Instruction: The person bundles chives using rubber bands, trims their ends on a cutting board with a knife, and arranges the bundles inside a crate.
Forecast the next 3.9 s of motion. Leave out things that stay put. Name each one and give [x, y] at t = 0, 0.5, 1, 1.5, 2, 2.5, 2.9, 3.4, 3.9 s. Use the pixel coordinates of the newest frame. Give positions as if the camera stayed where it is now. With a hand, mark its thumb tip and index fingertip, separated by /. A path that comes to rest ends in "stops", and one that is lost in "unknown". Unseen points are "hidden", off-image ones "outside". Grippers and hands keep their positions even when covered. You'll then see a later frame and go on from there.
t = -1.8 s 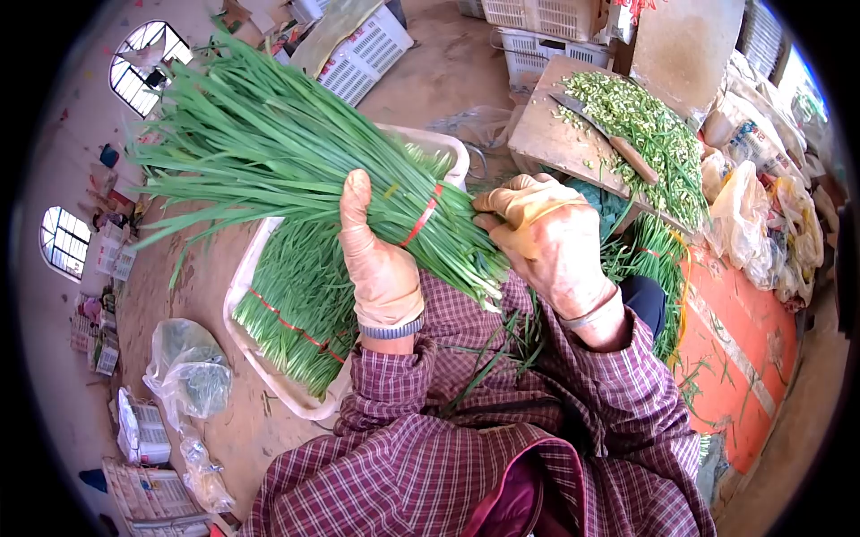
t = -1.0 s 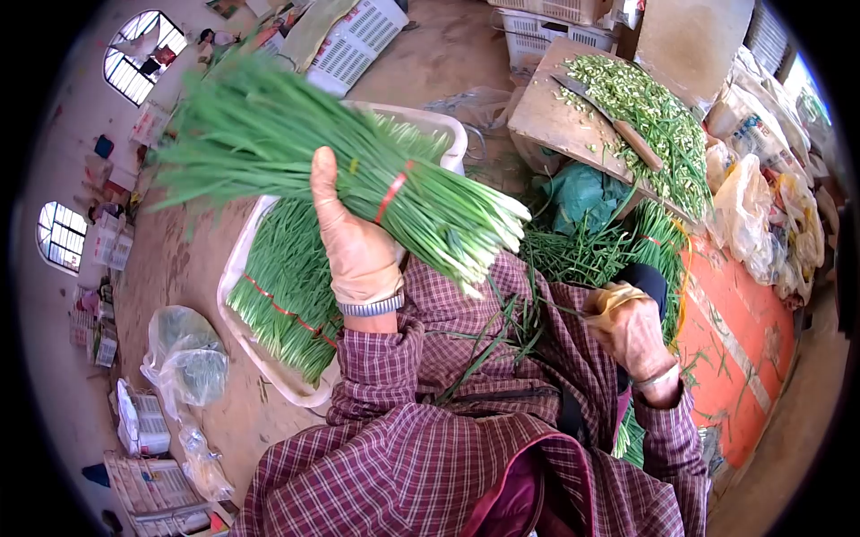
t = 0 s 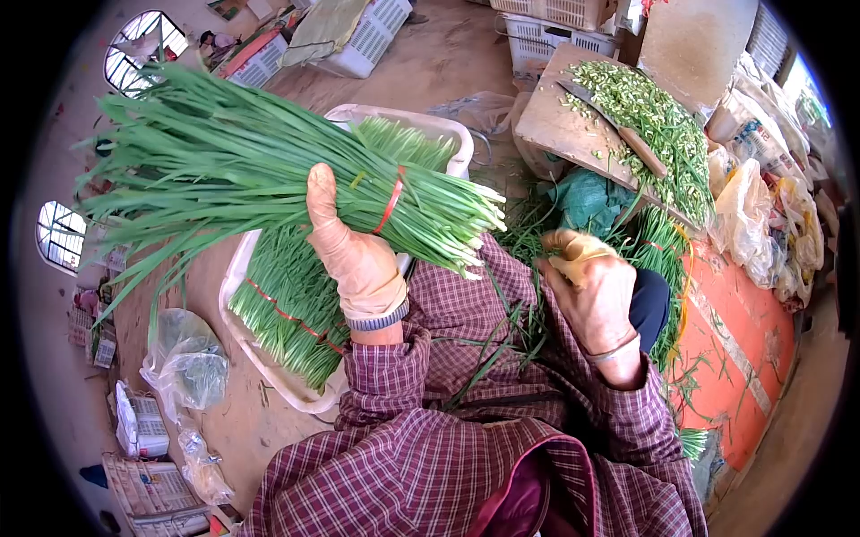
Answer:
chive bundle with red band: [302, 168] [325, 154] [335, 152] [369, 141] [419, 133] [444, 129] [479, 145] [532, 197] [554, 225]
left hand: [318, 169]/[319, 142] [361, 164]/[350, 136] [373, 165]/[370, 137] [411, 169]/[407, 135] [486, 184]/[466, 153] [505, 197]/[491, 171] [493, 199]/[495, 170] [541, 261]/[540, 228] [543, 279]/[551, 256]
right hand: [538, 261]/[544, 256] [488, 251]/[499, 243] [502, 282]/[513, 280] [531, 293]/[539, 295] [548, 177]/[541, 184] [554, 187]/[553, 192] [626, 185]/[604, 196] [555, 186]/[562, 170] [584, 197]/[587, 188]

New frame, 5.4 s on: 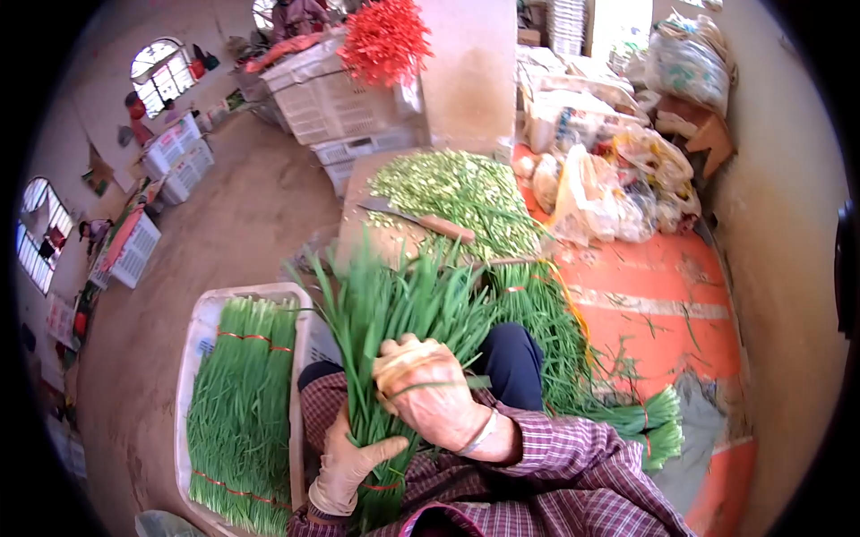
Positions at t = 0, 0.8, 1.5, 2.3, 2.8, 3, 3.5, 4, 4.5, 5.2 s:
chive bundle with red band: [383, 362] [352, 371] [342, 381] [354, 373] [355, 382] [357, 380] [357, 377] [359, 385] [363, 384] [343, 384]
left hand: [401, 439]/[374, 394] [348, 405]/[350, 390] [341, 406]/[342, 389] [364, 410]/[349, 391] [348, 401]/[346, 389] [349, 402]/[346, 390] [356, 403]/[350, 386] [355, 404]/[351, 389] [350, 408]/[347, 391] [331, 408]/[325, 390]
right hand: [387, 386]/[391, 373] [381, 401]/[373, 383] [365, 385]/[353, 373] [366, 390]/[367, 376] [384, 384]/[389, 381] [388, 378]/[392, 379] [365, 389]/[381, 381] [376, 398]/[381, 391] [474, 241]/[470, 227] [362, 409]/[368, 402]

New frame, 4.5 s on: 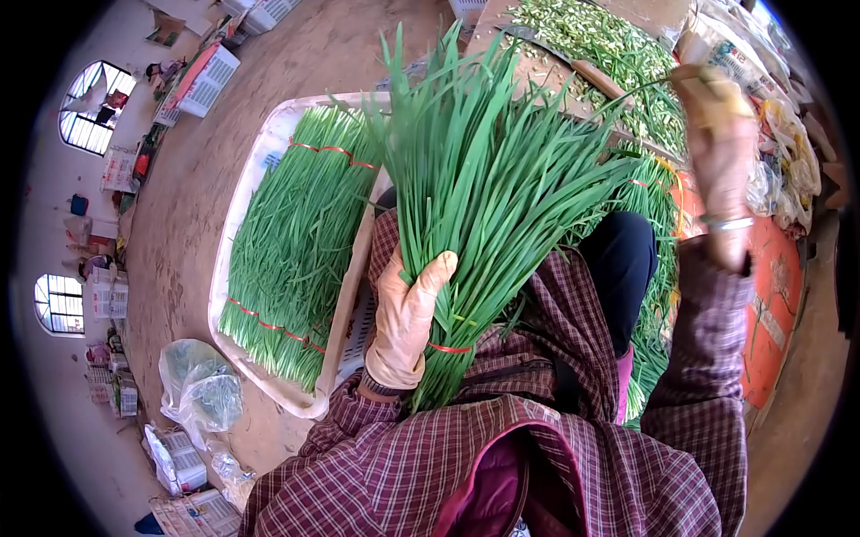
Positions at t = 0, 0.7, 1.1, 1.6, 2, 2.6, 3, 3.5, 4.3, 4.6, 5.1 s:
chive bundle with red band: [473, 228] [446, 220] [450, 223] [453, 226] [458, 226] [447, 231] [448, 203] [482, 196] [506, 134] [473, 192] [449, 235]
left hand: [447, 256]/[446, 231] [421, 251]/[416, 224] [426, 249]/[420, 223] [448, 255]/[442, 232] [449, 256]/[441, 229] [408, 249]/[407, 219] [401, 213]/[403, 179] [429, 150]/[462, 134] [157, 240]/[197, 117] [280, 147]/[409, 57] [380, 157]/[459, 124]
right hand: [680, 105]/[678, 86] [466, 263]/[475, 254] [463, 287]/[467, 288] [466, 222]/[461, 227] [475, 188]/[459, 177] [514, 219]/[520, 211] [585, 120]/[569, 127] [603, 147]/[612, 86] [489, 123]/[500, 62] [514, 183]/[484, 140] [563, 101]/[558, 105]

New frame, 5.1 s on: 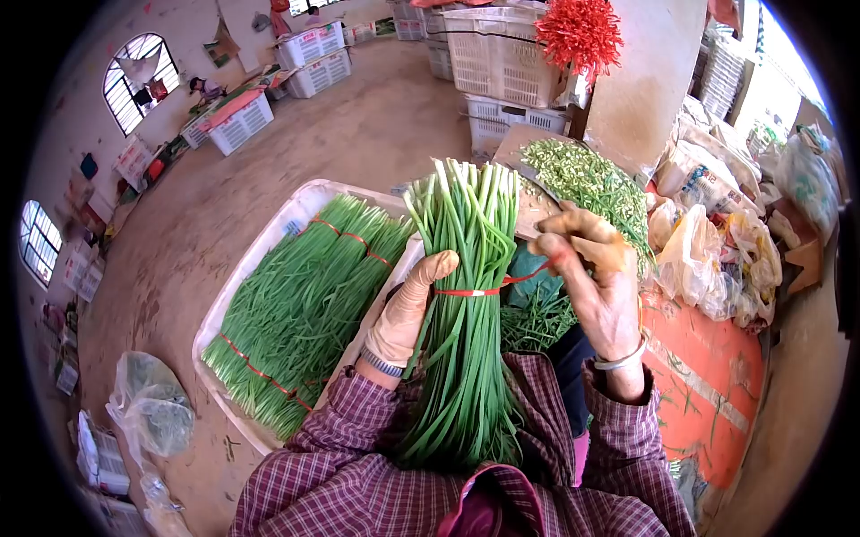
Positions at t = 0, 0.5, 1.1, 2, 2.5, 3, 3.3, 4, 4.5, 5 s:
chive bundle with red band: [468, 311] [469, 316] [487, 318] [484, 314] [496, 316] [520, 224] [551, 265] [537, 271] [564, 299] [544, 327]
left hand: [444, 254]/[482, 244] [468, 270]/[478, 236] [502, 288]/[489, 243] [491, 282]/[490, 240] [494, 288]/[503, 251] [547, 257]/[506, 165] [565, 306]/[518, 165] [544, 303]/[525, 210] [549, 335]/[542, 227] [522, 365]/[541, 232]
right hand: [549, 241]/[546, 242] [497, 223]/[511, 220] [518, 196]/[525, 204] [561, 196]/[564, 172] [526, 185]/[539, 176] [548, 252]/[598, 151] [556, 221]/[582, 175] [568, 271]/[584, 175] [543, 224]/[543, 216] [617, 106]/[604, 93]

